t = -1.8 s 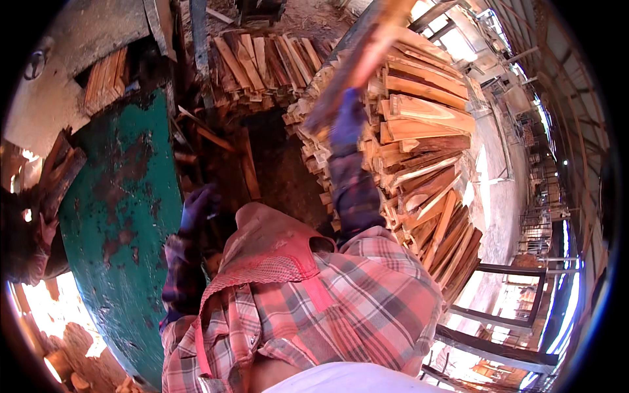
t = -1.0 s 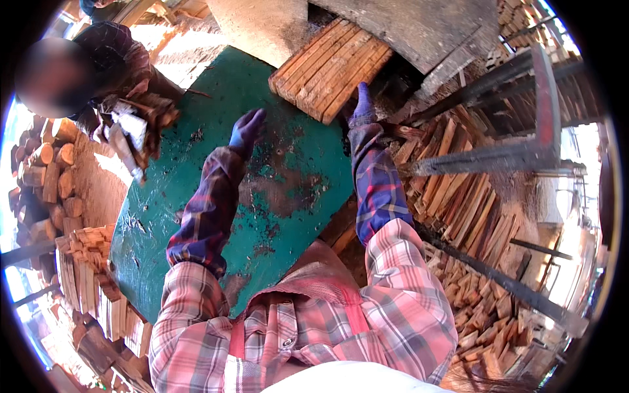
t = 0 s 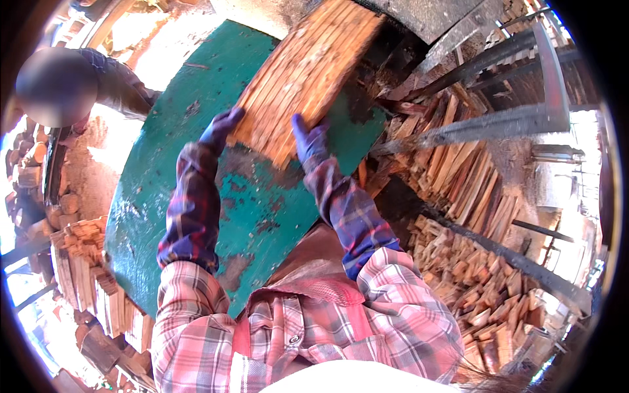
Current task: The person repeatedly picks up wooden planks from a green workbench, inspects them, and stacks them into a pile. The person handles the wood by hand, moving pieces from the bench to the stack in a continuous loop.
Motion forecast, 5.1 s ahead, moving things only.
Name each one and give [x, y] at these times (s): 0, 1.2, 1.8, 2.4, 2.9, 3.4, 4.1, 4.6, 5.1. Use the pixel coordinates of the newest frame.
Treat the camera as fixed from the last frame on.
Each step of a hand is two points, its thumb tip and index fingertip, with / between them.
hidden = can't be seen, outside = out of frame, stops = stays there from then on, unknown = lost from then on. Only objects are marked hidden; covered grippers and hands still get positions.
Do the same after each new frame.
bundle of sawn planks: [302, 81] [167, 298] [178, 267] [163, 330] [142, 382] hidden hidden hidden hidden
long dark bark slab: hidden [202, 157] [202, 157] [202, 157] [202, 157] [202, 157] [164, 121] [148, 135] [148, 135]
reddish bark slab: hidden [238, 219] [249, 124] [235, 112] [235, 112] [235, 112] [179, 86] [161, 102] [161, 102]
bundle of sawn planks: hidden [354, 40] [354, 40] [354, 40] [354, 40] [354, 40] [354, 40] [354, 40] [320, 33]
pale thin plank: hidden hidden hidden hidden hidden hidden [347, 44] [284, 130] [166, 174]
left hand: [241, 113]/[248, 113] [253, 330]/[229, 311] [184, 282]/[170, 270] [144, 322]/[142, 306] [150, 382]/[145, 381] [163, 260]/[165, 246] [200, 135]/[200, 123] [269, 167]/[261, 136] [270, 50]/[269, 57]
right hand: [293, 118]/[324, 115] [235, 262]/[241, 254] [253, 202]/[247, 211] [145, 306]/[145, 296] [134, 372]/[123, 357] [238, 209]/[230, 207] [340, 52]/[348, 57] [241, 217]/[237, 211] [340, 50]/[341, 54]

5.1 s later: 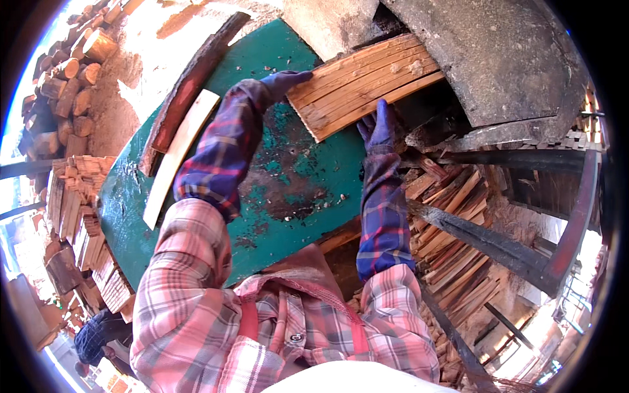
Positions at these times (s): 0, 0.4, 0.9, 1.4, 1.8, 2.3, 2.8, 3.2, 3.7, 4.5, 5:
bundle of sawn planks: [364, 84] [359, 92] [266, 198] [79, 356] [57, 324] hidden hidden hidden hidden hidden hidden
narrow dark bark strip: hidden [304, 48] [282, 46] stops
bundle of sawn planks: hidden hidden [385, 70] [385, 70] [385, 70] [385, 70] [385, 70] [385, 70] [385, 70] [374, 75] [305, 172]
pale thin plank: hidden hidden hidden hidden hidden hidden [410, 93] [385, 120] [204, 125] [197, 152] [193, 169]
thin bark-edged plank: hidden hidden hidden hidden hidden hidden hidden hidden hidden [303, 46] [282, 67]
left hand: [310, 76]/[309, 79] [285, 80]/[279, 58] [268, 197]/[267, 170] [100, 324]/[90, 313] [60, 264]/[60, 261] [167, 262]/[174, 250] [296, 213]/[302, 201] [320, 174]/[318, 144] [230, 123]/[227, 99] [281, 55]/[283, 51] [309, 207]/[303, 170]
right hand: [381, 102]/[383, 103] [376, 100]/[390, 105] [323, 187]/[311, 178] [92, 303]/[94, 290] [72, 282]/[62, 262] [332, 231]/[339, 223] [411, 99]/[415, 106] [348, 146]/[351, 142] [316, 168]/[320, 158] [396, 113]/[394, 112] [367, 185]/[351, 178]

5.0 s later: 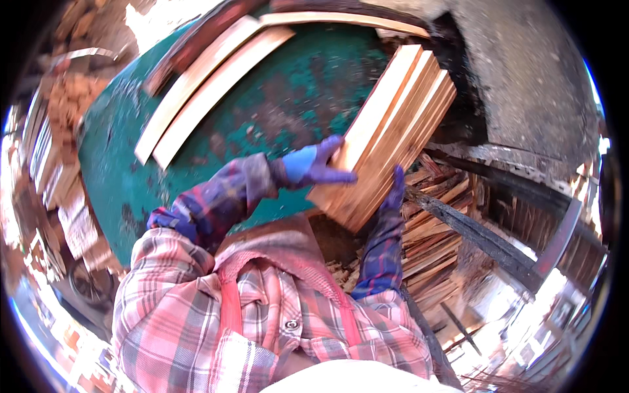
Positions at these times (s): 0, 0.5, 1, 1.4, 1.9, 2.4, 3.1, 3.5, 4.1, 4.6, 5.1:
bundle of sawn planks: [385, 138] [97, 214] hidden hidden hidden hidden hidden hidden hidden hidden hidden
bundle of sawn planks: hidden [465, 101] [465, 101] [465, 101] [465, 101] [465, 101] [463, 86] [464, 96] [426, 100] stops
orange-brown plank: hidden hidden hidden hidden hidden hidden hidden hidden [328, 79] [212, 145] [212, 145]
reddish bark slab: hidden hidden hidden hidden hidden hidden hidden hidden [356, 156] [239, 173] [402, 360]
left hand: [355, 171]/[349, 133] [104, 245]/[89, 217] unknown
right hand: [400, 164]/[380, 154] [140, 217]/[140, 202] unknown

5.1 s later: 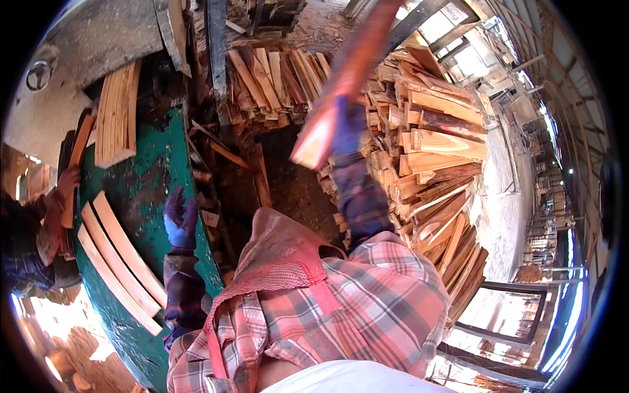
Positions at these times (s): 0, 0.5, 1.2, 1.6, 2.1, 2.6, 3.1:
bundle of sawn planks: [118, 113] [117, 119] [154, 170] [140, 346] hidden hidden hidden
left hand: [193, 203]/[183, 190] [121, 167]/[111, 171] [142, 190]/[144, 192] [176, 357]/[156, 364] unknown
right hand: [335, 97]/[335, 100] [249, 92]/[245, 95] [169, 148]/[170, 164] [154, 309]/[158, 313] unknown

